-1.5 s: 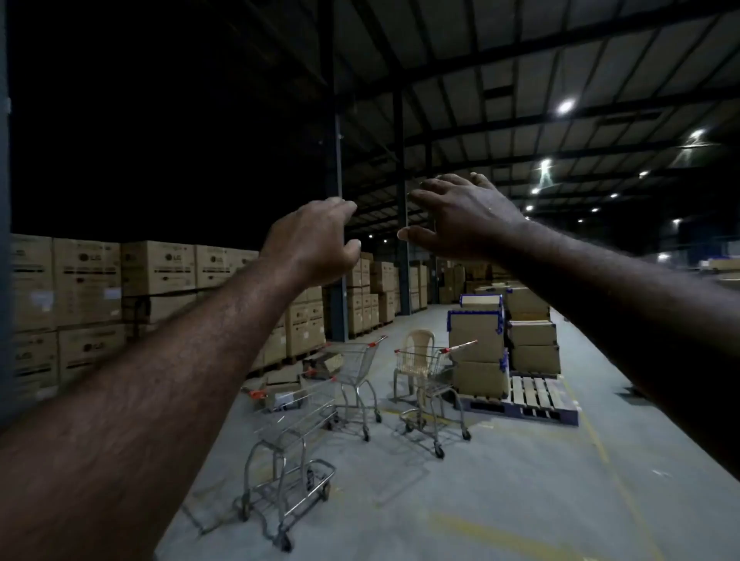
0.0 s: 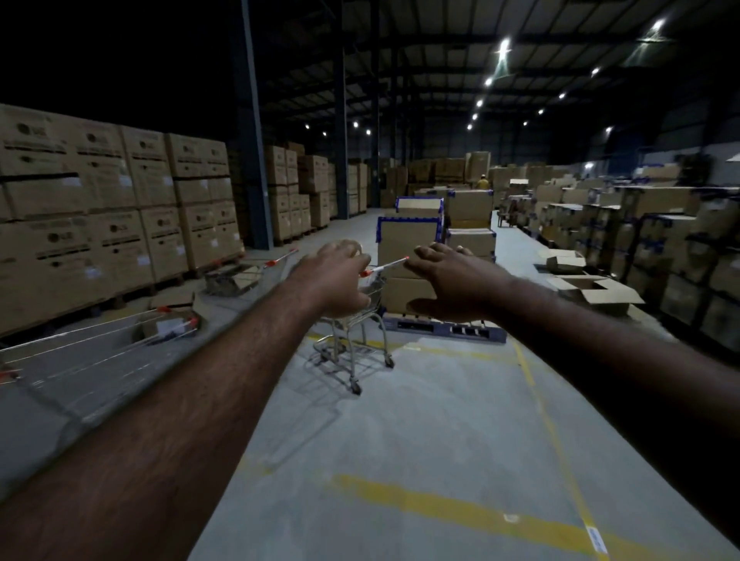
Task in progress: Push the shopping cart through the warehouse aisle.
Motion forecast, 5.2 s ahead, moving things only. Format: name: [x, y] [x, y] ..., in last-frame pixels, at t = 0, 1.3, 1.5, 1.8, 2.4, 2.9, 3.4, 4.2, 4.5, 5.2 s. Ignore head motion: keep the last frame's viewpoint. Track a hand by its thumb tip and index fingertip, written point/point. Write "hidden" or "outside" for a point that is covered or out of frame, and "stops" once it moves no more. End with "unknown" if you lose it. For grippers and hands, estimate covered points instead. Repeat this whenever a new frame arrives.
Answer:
wire shopping cart with red handle ends: [349, 320] [349, 320] [349, 320] [349, 320] [371, 256] [368, 261] [368, 262] [377, 262] [382, 264] [400, 268]
left hand: [368, 298]/[369, 251] [391, 248]/[387, 244] [383, 245]/[380, 240] [382, 248]/[380, 248] [384, 260]/[381, 264] [380, 266]/[377, 270] [377, 268]/[374, 270] [369, 269]/[367, 276] [371, 272]/[370, 277] [387, 275]/[388, 279]
right hand: [408, 301]/[402, 255] [406, 241]/[404, 236] [397, 238]/[395, 233] [390, 241]/[389, 237] [387, 255]/[388, 256] [380, 264]/[383, 270] [380, 263]/[384, 272] [377, 275]/[379, 275] [379, 278]/[379, 277] [391, 280]/[397, 283]

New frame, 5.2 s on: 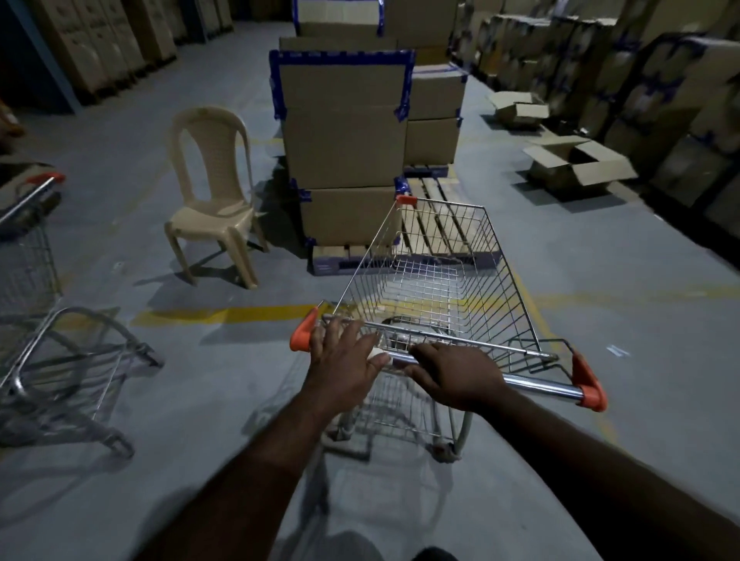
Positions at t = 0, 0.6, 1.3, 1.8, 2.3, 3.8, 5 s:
wire shopping cart with red handle ends: [422, 301] [522, 338] [690, 431] outside outside hidden hidden
left hand: [388, 352]/[377, 335] [518, 416]/[496, 398] [671, 503]/[634, 481] outside outside unknown
right hand: [406, 366]/[416, 355] [541, 432]/[561, 435] [702, 539]/[715, 538] outside outside unknown

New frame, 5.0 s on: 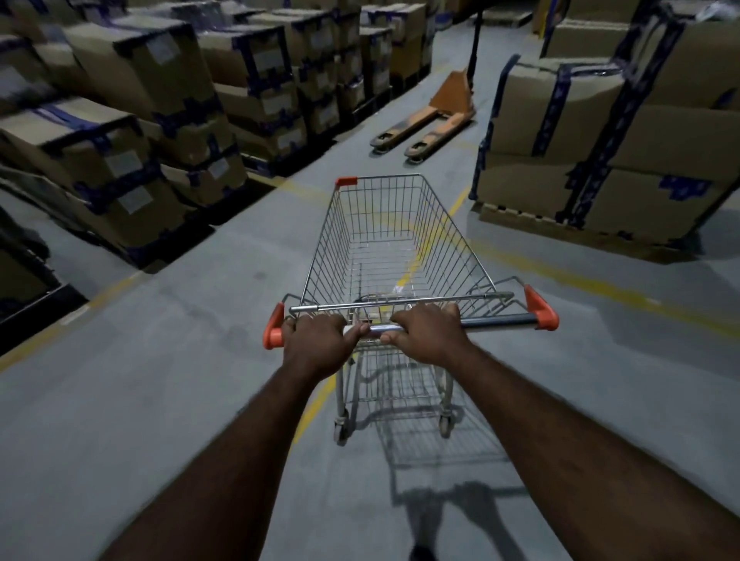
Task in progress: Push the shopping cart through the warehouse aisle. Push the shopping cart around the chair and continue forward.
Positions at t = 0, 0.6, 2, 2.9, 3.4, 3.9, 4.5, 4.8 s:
wire shopping cart with red handle ends: [390, 275] [384, 200] [377, 116] [332, 91] [320, 83] [315, 84] [323, 97] [323, 97]
left hand: [365, 321]/[339, 339] [374, 224]/[354, 242] [380, 125]/[370, 140] [347, 95]/[344, 103] [350, 80]/[347, 83] [347, 80]/[347, 88] [332, 62]/[317, 50] [301, 36]/[277, 13]
right hand: [380, 332]/[393, 322] [386, 234]/[397, 236] [403, 121]/[416, 128] [365, 81]/[374, 94] [345, 82]/[344, 90] [342, 78]/[341, 85] [326, 59]/[317, 56] [295, 30]/[278, 29]

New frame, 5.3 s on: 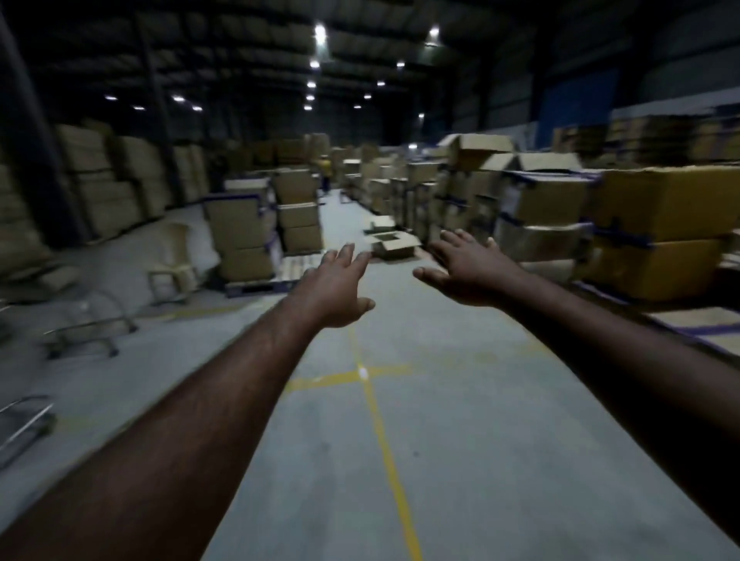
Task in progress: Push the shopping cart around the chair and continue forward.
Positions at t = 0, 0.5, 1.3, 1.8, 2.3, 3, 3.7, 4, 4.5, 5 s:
wire shopping cart with red handle ends: [79, 310] [79, 310] [79, 310] [79, 310] [79, 310] [79, 310] [79, 310] [79, 310] [70, 239] [74, 242]
left hand: [372, 299]/[364, 244] [214, 274]/[198, 234] [102, 260]/[84, 236] [114, 244]/[106, 234] [116, 227]/[109, 221] [107, 221]/[101, 218] [105, 222]/[98, 221] [98, 228]/[94, 229] [95, 240]/[88, 245] [95, 241]/[90, 250]
right hand: [415, 267]/[427, 243] [226, 236]/[231, 212] [107, 242]/[108, 228] [117, 231]/[121, 221] [118, 216]/[121, 208] [109, 214]/[112, 209] [104, 217]/[104, 213] [99, 223]/[100, 221] [94, 235]/[94, 236] [93, 244]/[93, 245]

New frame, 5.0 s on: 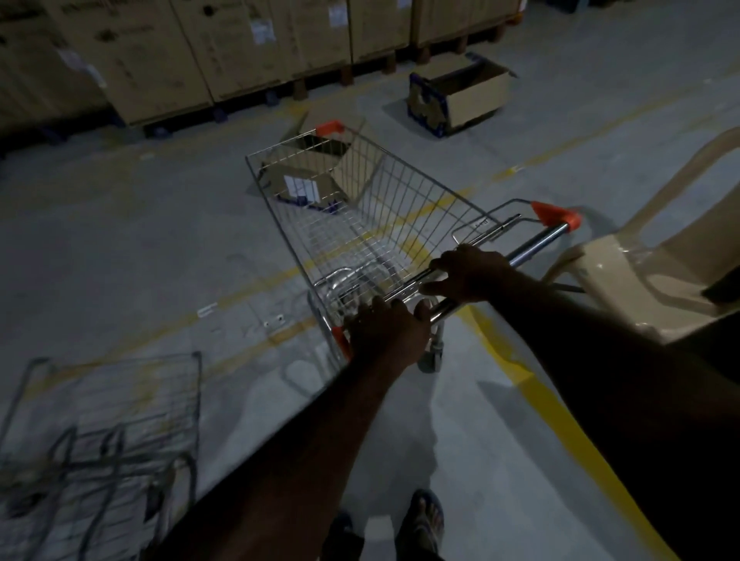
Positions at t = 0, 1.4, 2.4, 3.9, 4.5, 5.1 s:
wire shopping cart with red handle ends: [368, 249] [484, 301] [646, 468] outside hidden hidden
left hand: [423, 302]/[391, 311] [392, 456]/[386, 409] outside outside unknown
right hand: [419, 287]/[432, 265] [409, 460]/[468, 434] outside unknown

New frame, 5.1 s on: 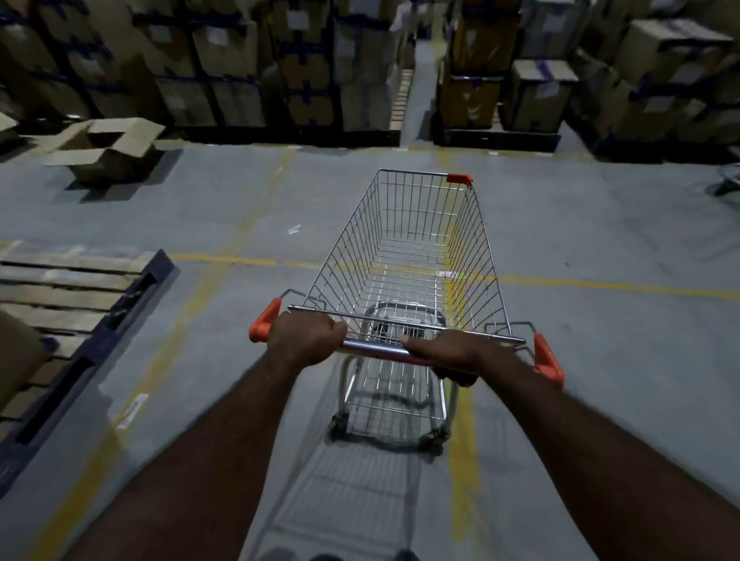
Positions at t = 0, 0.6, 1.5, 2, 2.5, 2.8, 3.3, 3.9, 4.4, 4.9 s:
wire shopping cart with red handle ends: [408, 275] [489, 227] [631, 200] outside outside outside outside outside outside outside
left hand: [344, 321]/[324, 343] [423, 254]/[403, 267] [572, 211]/[543, 223] [673, 200]/[633, 211] outside/[721, 192] outside outside outside outside outside
right hand: [399, 335]/[437, 375] [467, 270]/[487, 315] [607, 234]/[625, 273] [715, 218]/[731, 256] outside outside outside outside outside outside

